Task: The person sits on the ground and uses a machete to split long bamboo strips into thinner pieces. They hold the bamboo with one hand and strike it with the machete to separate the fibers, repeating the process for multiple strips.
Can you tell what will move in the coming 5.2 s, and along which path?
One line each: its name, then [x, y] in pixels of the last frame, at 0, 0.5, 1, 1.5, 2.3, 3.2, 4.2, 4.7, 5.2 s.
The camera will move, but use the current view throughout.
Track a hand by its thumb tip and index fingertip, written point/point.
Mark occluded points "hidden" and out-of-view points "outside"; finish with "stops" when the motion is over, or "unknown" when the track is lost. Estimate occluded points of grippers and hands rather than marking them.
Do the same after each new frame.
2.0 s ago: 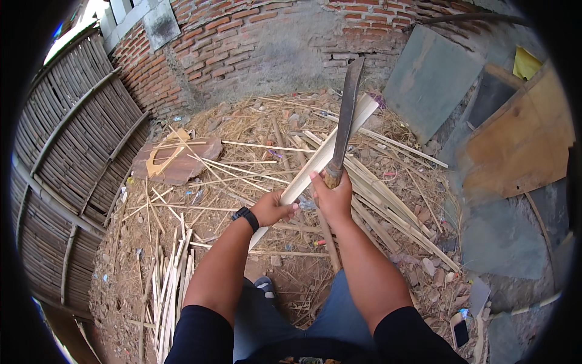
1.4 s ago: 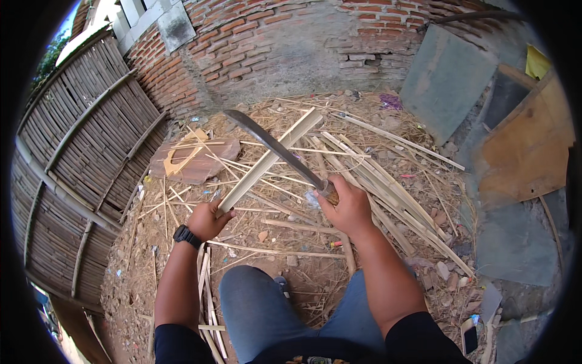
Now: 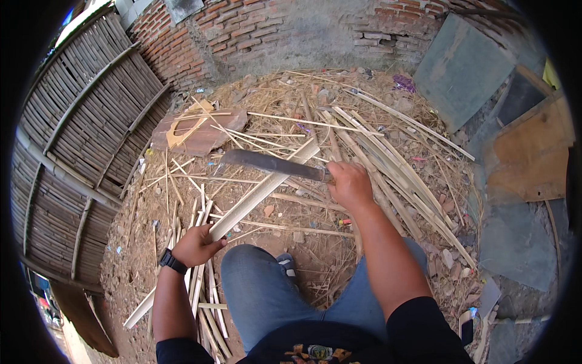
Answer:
machete with wooden handle: [289, 168] [279, 172] [356, 128] [354, 118] [362, 122] [406, 117] [396, 112] stops
long bamboo strip: [235, 216] [231, 213] [233, 231] [244, 235] [224, 221] [301, 185] [325, 162] [325, 163] [328, 166]
left hand: [226, 244]/[219, 239] [218, 247]/[210, 245] [220, 260]/[212, 257] [229, 261]/[224, 255] [217, 248]/[213, 243] [297, 192]/[291, 179] [340, 153]/[336, 157] [340, 157]/[335, 158] [344, 164]/[336, 156]
right hand: [329, 182]/[334, 171] [323, 187]/[328, 174] [334, 160]/[341, 161] [336, 164]/[345, 156] [356, 159]/[367, 153] [368, 139]/[379, 145] [357, 144]/[369, 147] stops

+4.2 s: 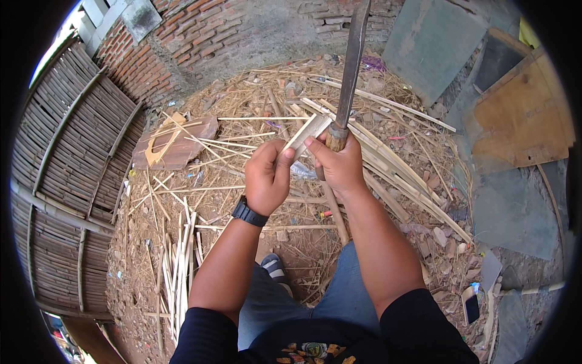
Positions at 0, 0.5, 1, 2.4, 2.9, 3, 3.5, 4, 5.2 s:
machete with wooden handle: [346, 96] [343, 93] [341, 96] [311, 111] [288, 131] [285, 133] [276, 158] [283, 42] [242, 122]
long bamboo strip: [277, 162] [277, 163] [280, 166] [249, 144] [249, 155] [244, 156] [238, 192] [248, 122] [181, 133]
left hand: [291, 150]/[289, 154] [291, 155]/[288, 156] [297, 160]/[287, 154] [265, 134]/[252, 135] [267, 141]/[252, 139] [255, 142]/[236, 132] [226, 210]/[221, 204] [241, 143]/[237, 141] [151, 30]/[130, 13]
right hand: [307, 138]/[322, 138] [306, 141]/[321, 140] [305, 143]/[318, 137] [321, 151]/[316, 149] [307, 169]/[306, 169] [306, 173]/[305, 170] [293, 191]/[295, 183] [292, 82]/[309, 75] [299, 139]/[295, 119]

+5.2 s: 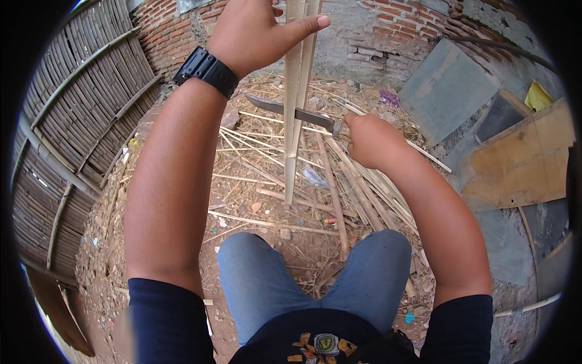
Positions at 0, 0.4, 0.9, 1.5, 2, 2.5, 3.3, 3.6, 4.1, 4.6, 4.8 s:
machete with wooden handle: [312, 117] [308, 120] [309, 133] [293, 128] [299, 128] [306, 127] [289, 128] [295, 130] [294, 160] [302, 166] [309, 187]
long bamboo strip: [293, 105] [292, 113] [301, 107] [280, 115] [284, 117] [289, 114] [267, 120] [265, 116] [271, 123] [258, 122] [249, 123]
narrow bamboo slat: hidden hidden hidden hidden hidden hidden [274, 86] [285, 106] [279, 112] [285, 114] [314, 115]
left hand: [316, 15]/outside [316, 12]/[298, 2] [308, 15]/[296, 7] [269, 13]/[257, 13] [276, 16]/[264, 16] [281, 16]/[271, 17] [250, 23]/[241, 21] [248, 20]/[240, 20] [255, 21]/[243, 19] [234, 22]/[223, 23] [221, 24]/[211, 24]
right hand: [357, 144]/[355, 128] [353, 147]/[345, 137] [334, 167]/[342, 155] [327, 153]/[326, 143] [339, 156]/[333, 141] [349, 151]/[340, 139] [330, 149]/[323, 136] [322, 161]/[322, 150] [321, 174]/[319, 165] [321, 190]/[322, 189] [329, 203]/[331, 199]

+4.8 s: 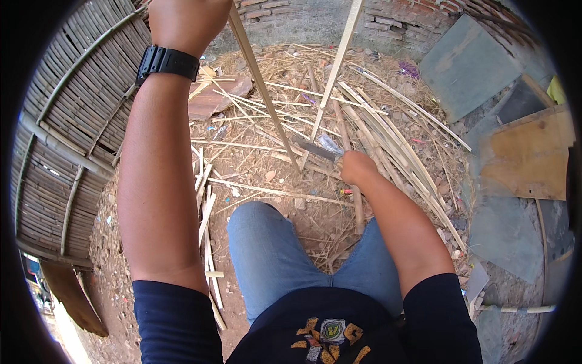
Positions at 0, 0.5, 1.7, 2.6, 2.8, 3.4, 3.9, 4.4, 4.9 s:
machete with wooden handle: [327, 155] [365, 143] [268, 144] [284, 143] [293, 126] [284, 145] [284, 142] [287, 141] [297, 123]
long bamboo strip: [259, 82] [274, 88] [243, 96] [252, 89] [252, 89] [250, 93] [256, 94] [261, 95] [266, 95]
narrow bamboo slat: [333, 77] [378, 181] stops
right hand: [348, 172]/[350, 168] [381, 163]/[385, 150] [287, 176]/[296, 169] [290, 179]/[299, 174] [292, 164]/[301, 158] [288, 178]/[299, 172] [282, 174]/[286, 177] [285, 177]/[296, 168] [287, 167]/[294, 161]

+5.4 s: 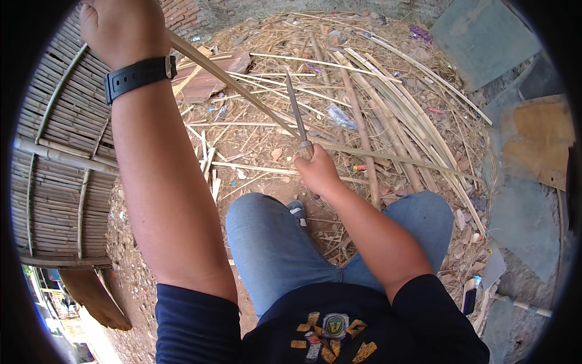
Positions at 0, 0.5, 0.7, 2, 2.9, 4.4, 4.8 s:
machete with wooden handle: [300, 126] [281, 133] [248, 136] [244, 124] [391, 97] [398, 61] [336, 61]
long bamboo strip: [225, 78] [218, 87] [208, 106] [180, 130] [229, 114] [342, 117] [312, 85]
right hand: [295, 158]/[303, 155] [290, 170]/[298, 158] [274, 178]/[280, 162] [287, 154]/[289, 131] [378, 117]/[384, 116] [366, 101]/[372, 94] [357, 102]/[365, 91]

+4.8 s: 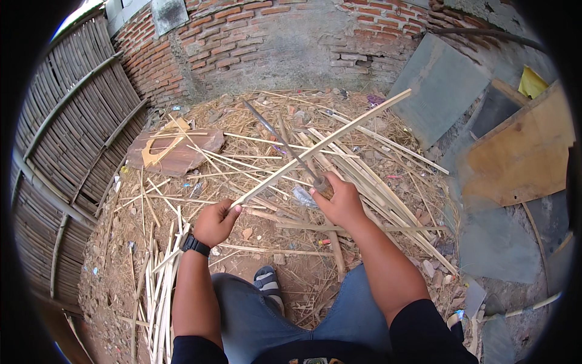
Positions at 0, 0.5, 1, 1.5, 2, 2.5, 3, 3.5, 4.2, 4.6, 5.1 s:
machete with wooden handle: [296, 156] [317, 157] [318, 166] [326, 153] [335, 146] [345, 145] [294, 173] [280, 181] [323, 154] [354, 141] [259, 212]
long bamboo strip: [276, 177] [264, 188] [255, 203] [261, 189] [264, 182] [261, 191] [260, 173] [253, 204] [241, 213] [227, 203] [259, 198]
left hand: [240, 208]/[232, 215] [238, 226]/[221, 226] [242, 230]/[224, 227] [236, 223]/[219, 223] [230, 225]/[212, 227] [232, 220]/[217, 221] [221, 225]/[203, 230] [187, 275]/[177, 285] [170, 298]/[164, 310] [173, 291]/[169, 307] [204, 265]/[194, 280]
right hand: [313, 190]/[320, 180] [330, 191]/[339, 185] [329, 195]/[336, 185] [333, 186]/[340, 178] [339, 182]/[347, 176] [338, 179]/[347, 175] [328, 196]/[332, 185] [318, 203]/[321, 190] [334, 188]/[340, 177] [351, 174]/[358, 173] [301, 222]/[298, 204]

